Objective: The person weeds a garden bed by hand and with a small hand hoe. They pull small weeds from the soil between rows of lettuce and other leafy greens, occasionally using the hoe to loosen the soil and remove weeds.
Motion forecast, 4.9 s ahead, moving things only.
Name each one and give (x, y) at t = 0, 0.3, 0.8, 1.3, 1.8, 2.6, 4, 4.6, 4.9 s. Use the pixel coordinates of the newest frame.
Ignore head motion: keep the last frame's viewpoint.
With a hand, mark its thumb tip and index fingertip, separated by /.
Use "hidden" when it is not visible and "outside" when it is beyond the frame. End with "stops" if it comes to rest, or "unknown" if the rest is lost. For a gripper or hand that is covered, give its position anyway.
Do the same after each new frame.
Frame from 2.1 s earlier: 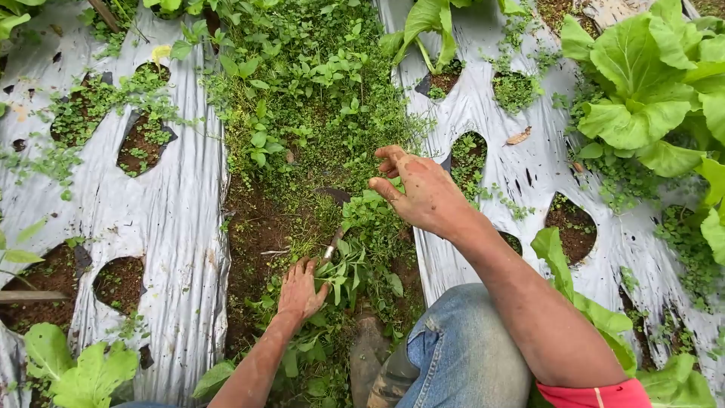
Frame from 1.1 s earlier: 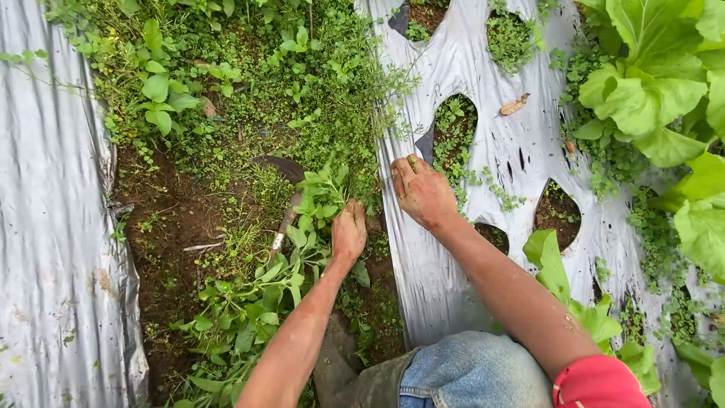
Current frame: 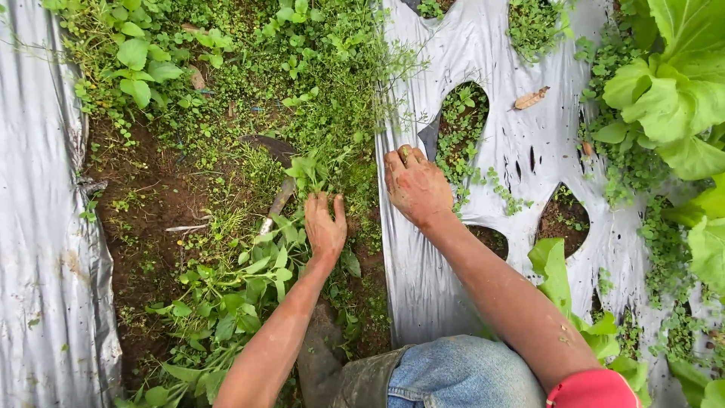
leafy green weed sprig: (312, 179) (306, 181) (296, 250) hidden hidden hidden hidden hidden hidden
left hand: (338, 195)/(325, 193) (343, 197)/(319, 195) (329, 277)/(320, 272) (344, 235)/(334, 220) (340, 226)/(317, 204) (353, 253)/(337, 210) (324, 255)/(324, 253) (300, 256)/(268, 245) (275, 268)/(250, 229)
right hand: (390, 171)/(396, 170) (389, 171)/(396, 170) (388, 176)/(396, 174) (389, 176)/(395, 172) (388, 175)/(395, 171) (387, 173)/(393, 169) (390, 175)/(387, 157) (391, 173)/(390, 159) (391, 167)/(392, 152)

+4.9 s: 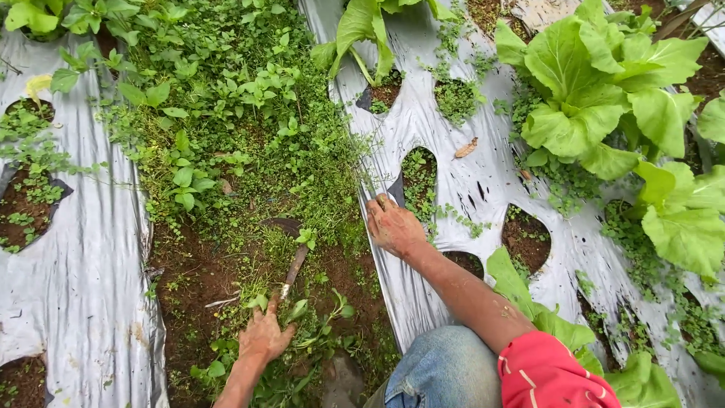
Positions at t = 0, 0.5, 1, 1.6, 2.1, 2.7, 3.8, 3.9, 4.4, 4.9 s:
clump of tiny-leaved weeds: (419, 181) (420, 181) (421, 180) (417, 193) (416, 206) (457, 92) (443, 70) (442, 70) (486, 69) hidden
left hand: (294, 324)/(272, 293) (342, 300)/(320, 268) (346, 298)/(340, 286) (339, 301)/(351, 285) (345, 300)/(356, 286) (442, 185)/(436, 164) (445, 172)/(442, 151) (446, 171)/(443, 150) (446, 173)/(443, 155) (532, 218)/(508, 190)
right hand: (369, 216)/(370, 206) (398, 177)/(409, 152) (417, 159)/(417, 179) (415, 172)/(402, 190) (424, 198)/(403, 189) (439, 103)/(470, 87) (447, 92)/(446, 74) (452, 98)/(446, 71) (478, 71)/(490, 74) (619, 239)/(663, 259)

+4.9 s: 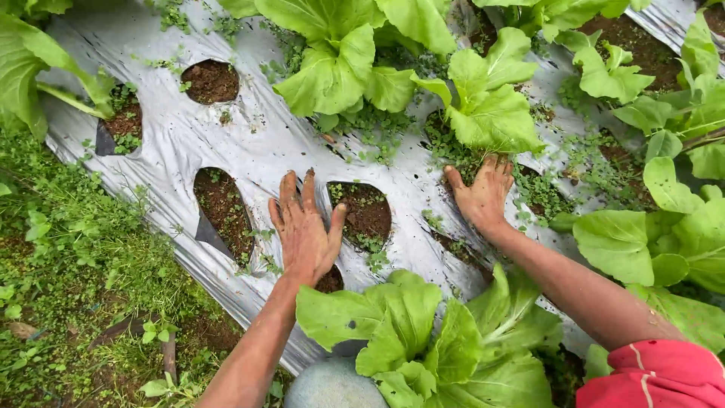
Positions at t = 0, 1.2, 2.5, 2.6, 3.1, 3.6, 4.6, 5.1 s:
left hand: (343, 203)/(311, 178) (376, 207)/(319, 164) (375, 207)/(323, 166) (375, 208)/(323, 165) (377, 209)/(322, 167) (353, 191)/(315, 166) (369, 148)/(343, 118) (366, 160)/(356, 132)
right hand: (441, 167)/(488, 159) (383, 113)/(380, 100) (277, 83)/(301, 74) (285, 87)/(304, 81) (393, 105)/(401, 106) (389, 128)/(396, 116) (395, 112)/(408, 95) (387, 164)/(394, 150)

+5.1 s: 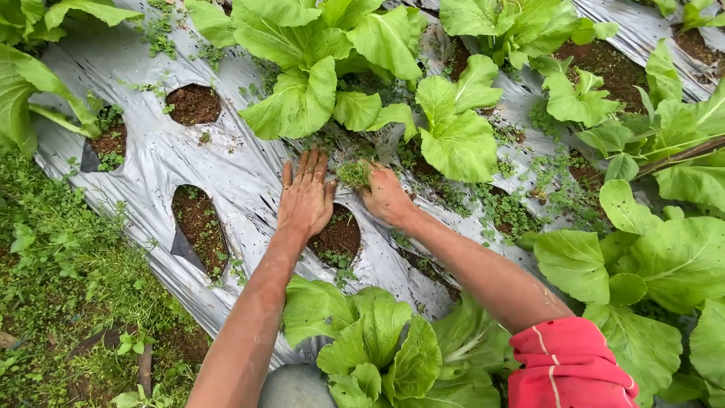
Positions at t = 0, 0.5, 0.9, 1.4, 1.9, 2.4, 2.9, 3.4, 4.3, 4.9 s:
small hand hoe with curved blade and wooden handle: (145, 380) (145, 380) (145, 380) (145, 380) (145, 380) (145, 380) (145, 380) (154, 380) (218, 363) (214, 319)
clump of tiny-leaved weeds: (355, 175) (395, 230) (331, 259) (293, 215) (247, 218) outside outside hidden hidden hidden
left hand: (334, 183)/(327, 155) (337, 252)/(339, 239) (300, 343)/(291, 315) (284, 304)/(284, 301) outside outside outside outside outside outside
right hand: (354, 187)/(363, 173) (412, 249)/(401, 220) (349, 267)/(329, 245) (282, 236)/(286, 221) (234, 241)/(264, 251) outside outside/(96, 407) outside outside (183, 373)/(204, 363)

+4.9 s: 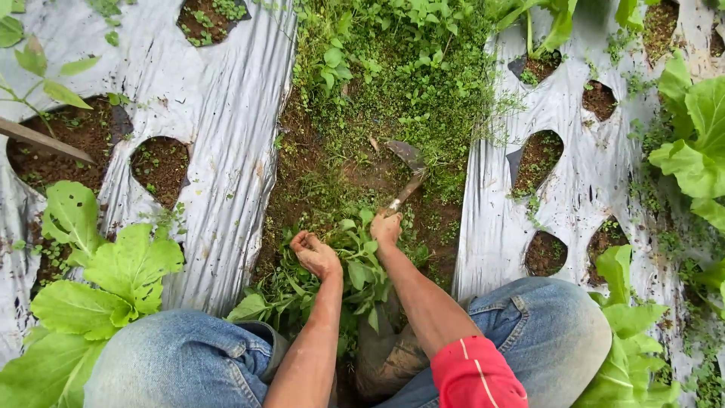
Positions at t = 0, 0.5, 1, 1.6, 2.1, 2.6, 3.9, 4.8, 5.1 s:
small hand hoe with curved blade and wooden handle: (399, 201) (358, 246) (354, 227) (409, 149) (428, 157) (431, 164) (411, 141) (414, 112) (419, 129)
pile of pulled leafy weeds: (334, 278) (334, 278) (334, 278) (334, 278) (334, 278) (334, 278) (358, 277) (392, 243) (392, 243)
left hand: (307, 236)/(305, 235) (312, 230)/(311, 228) (322, 225)/(315, 223) (414, 51)/(404, 18) (448, 101)/(431, 32) (446, 92)/(436, 83) (342, 268)/(337, 254) (320, 167)/(326, 146) (314, 171)/(309, 154)
right hand: (379, 207)/(386, 216) (352, 266)/(360, 260) (352, 266)/(359, 248) (395, 178)/(413, 169) (441, 183)/(445, 164) (439, 183)/(439, 175) (424, 173)/(422, 169) (444, 142)/(442, 127) (448, 159)/(445, 151)

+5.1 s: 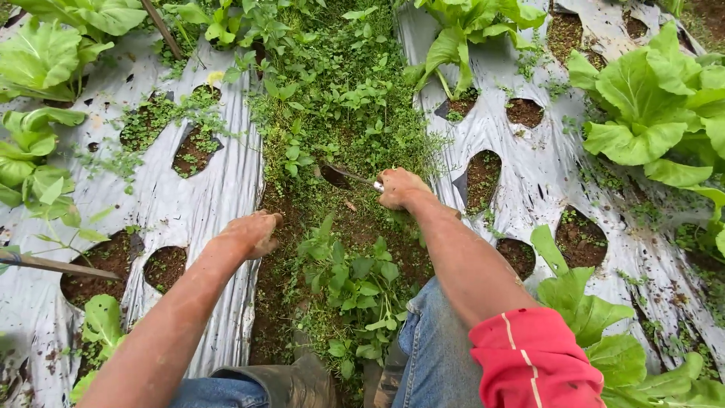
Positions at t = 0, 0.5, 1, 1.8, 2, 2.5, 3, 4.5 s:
small hand hoe with curved blade and wooden handle: (372, 184) (367, 186) (370, 181) (375, 199) (380, 198) (342, 172) (362, 149) (364, 193)
handful of stemmy weeds: hidden hidden hidden hidden hidden (330, 222) (295, 192) (288, 240)
left hand: (278, 240)/(275, 228) (269, 238)/(274, 223) (260, 245)/(265, 227) (247, 249)/(249, 234) (250, 251)/(252, 233) (348, 270)/(336, 243) (283, 211)/(277, 195) (291, 244)/(276, 217)
right hand: (385, 199)/(384, 194) (384, 198)/(379, 193) (379, 198)/(382, 191) (398, 208)/(393, 202) (399, 214)/(396, 212) (334, 199)/(339, 197) (349, 170)/(364, 149) (363, 206)/(367, 194)

